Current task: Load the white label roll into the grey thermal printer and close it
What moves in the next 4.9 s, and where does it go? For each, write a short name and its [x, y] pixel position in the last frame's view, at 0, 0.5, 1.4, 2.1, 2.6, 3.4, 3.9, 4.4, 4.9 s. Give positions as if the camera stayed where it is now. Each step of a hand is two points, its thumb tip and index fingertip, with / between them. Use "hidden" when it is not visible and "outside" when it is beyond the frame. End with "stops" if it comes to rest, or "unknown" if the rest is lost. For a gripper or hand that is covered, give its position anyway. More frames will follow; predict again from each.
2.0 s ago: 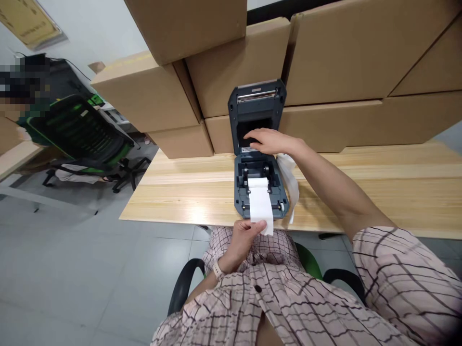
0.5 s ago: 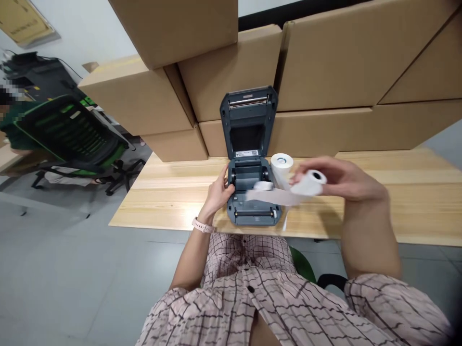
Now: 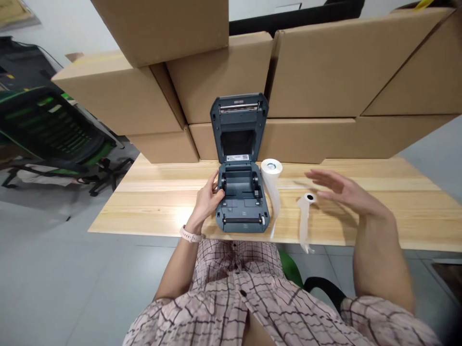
grey thermal printer: [240, 166] [240, 168] [239, 167] [240, 169] [238, 167] [241, 180] [241, 195] [242, 196] [240, 192]
large white label roll: [271, 172] [273, 169] [238, 188] [238, 185] [239, 185] [245, 247] [245, 247] [245, 247] [243, 251]
left hand: [222, 192]/[217, 170] [223, 191]/[220, 170] [221, 191]/[222, 172] [223, 189]/[222, 174] [225, 190]/[220, 176] [226, 225]/[209, 196] unknown
right hand: [310, 193]/[304, 172] [278, 180]/[266, 171] [237, 199]/[239, 186] [229, 236]/[227, 213] [230, 243]/[226, 218] [288, 141]/[253, 130] [256, 206]/[266, 183] [256, 207]/[263, 182] [255, 202]/[265, 178]

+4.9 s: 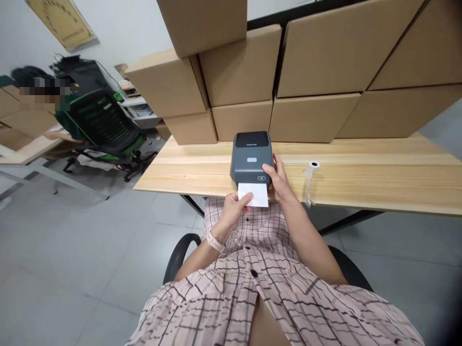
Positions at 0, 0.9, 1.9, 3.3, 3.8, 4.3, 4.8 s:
grey thermal printer: [252, 159] [250, 155] [252, 150] [253, 135] [254, 140] stops
small narrow white paper roll: [313, 168] [313, 168] [313, 168] [313, 168] [313, 168] [313, 168] [262, 150]
large white label roll: [251, 189] [242, 168] [242, 168] [246, 142] [284, 135] [280, 138] [280, 138]
right hand: [264, 165]/[275, 148] [272, 174]/[273, 155] [279, 166]/[277, 145] [249, 160]/[237, 138] [285, 147]/[283, 126] [314, 160]/[310, 152] [265, 155]/[256, 151]

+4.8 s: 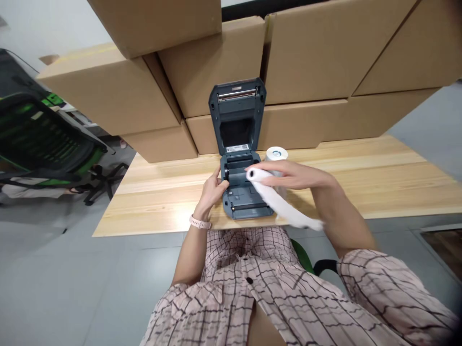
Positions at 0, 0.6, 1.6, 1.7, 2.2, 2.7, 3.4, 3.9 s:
small narrow white paper roll: [258, 176] [243, 185] [244, 184] stops
right hand: [264, 184]/[250, 175] [248, 212]/[236, 191] [257, 220]/[236, 215] [256, 220]/[236, 215] [255, 220]/[236, 215] [250, 225]/[235, 217] [247, 168]/[241, 168] [250, 168]/[242, 162]

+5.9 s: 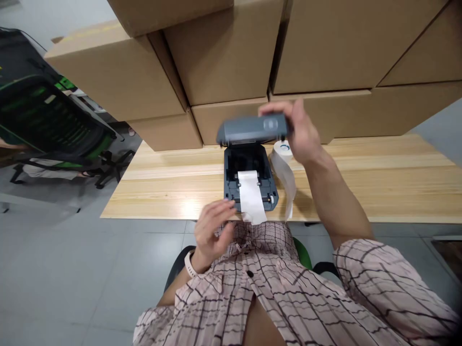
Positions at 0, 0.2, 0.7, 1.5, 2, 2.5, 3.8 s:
grey thermal printer: [250, 159] [248, 175] [249, 174] [249, 175] [251, 171] [248, 154] [248, 147]
small narrow white paper roll: [248, 177] [248, 177] [248, 177] [253, 216] [252, 210] [247, 177] [246, 172]
left hand: [231, 222]/[238, 210] [220, 195]/[207, 171] [241, 189]/[227, 169] [264, 216]/[264, 227] [249, 215]/[253, 232] [234, 168]/[228, 152] [233, 172]/[223, 148]
right hand: [297, 97]/[255, 112] [262, 182]/[248, 172] [264, 183]/[273, 158] [257, 189]/[246, 186] [265, 211]/[273, 164] [267, 92]/[285, 37] [248, 173]/[241, 176]

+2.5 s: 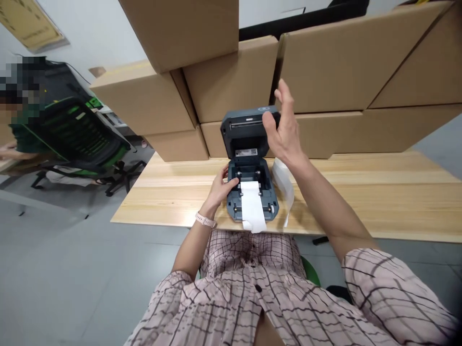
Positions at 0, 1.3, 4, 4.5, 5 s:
small narrow white paper roll: [250, 187] [248, 183] [303, 191] stops
large white label roll: [281, 170] [281, 170] [249, 176] stops
right hand: [266, 114]/[279, 73] [250, 183]/[244, 186] [246, 215]/[236, 193] [239, 237]/[235, 207] [257, 215]/[246, 201]

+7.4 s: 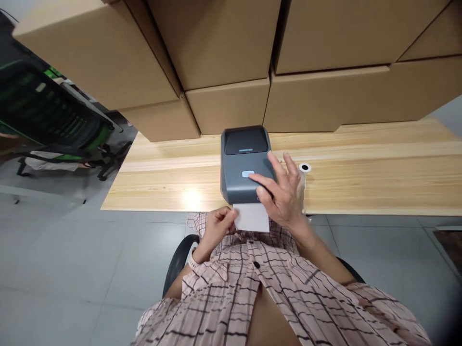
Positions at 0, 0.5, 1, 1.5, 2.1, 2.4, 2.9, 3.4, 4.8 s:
grey thermal printer: [246, 166] [246, 167] [248, 167] [249, 162] [246, 137] stops
small narrow white paper roll: [305, 170] [305, 170] [305, 170] [305, 170] [305, 170] [305, 170] [305, 170] [305, 170] [249, 167]
large white label roll: hidden [247, 213] [247, 213] [247, 213] [247, 213] [247, 213] [243, 158] [295, 123] [273, 136]
right hand: [258, 187]/[250, 172] [261, 178]/[246, 175] [272, 188]/[275, 166] [286, 178]/[281, 151] [256, 89]/[274, 52] [252, 126]/[246, 117] [242, 170]/[230, 148] [289, 131]/[286, 88] [248, 172]/[237, 166]

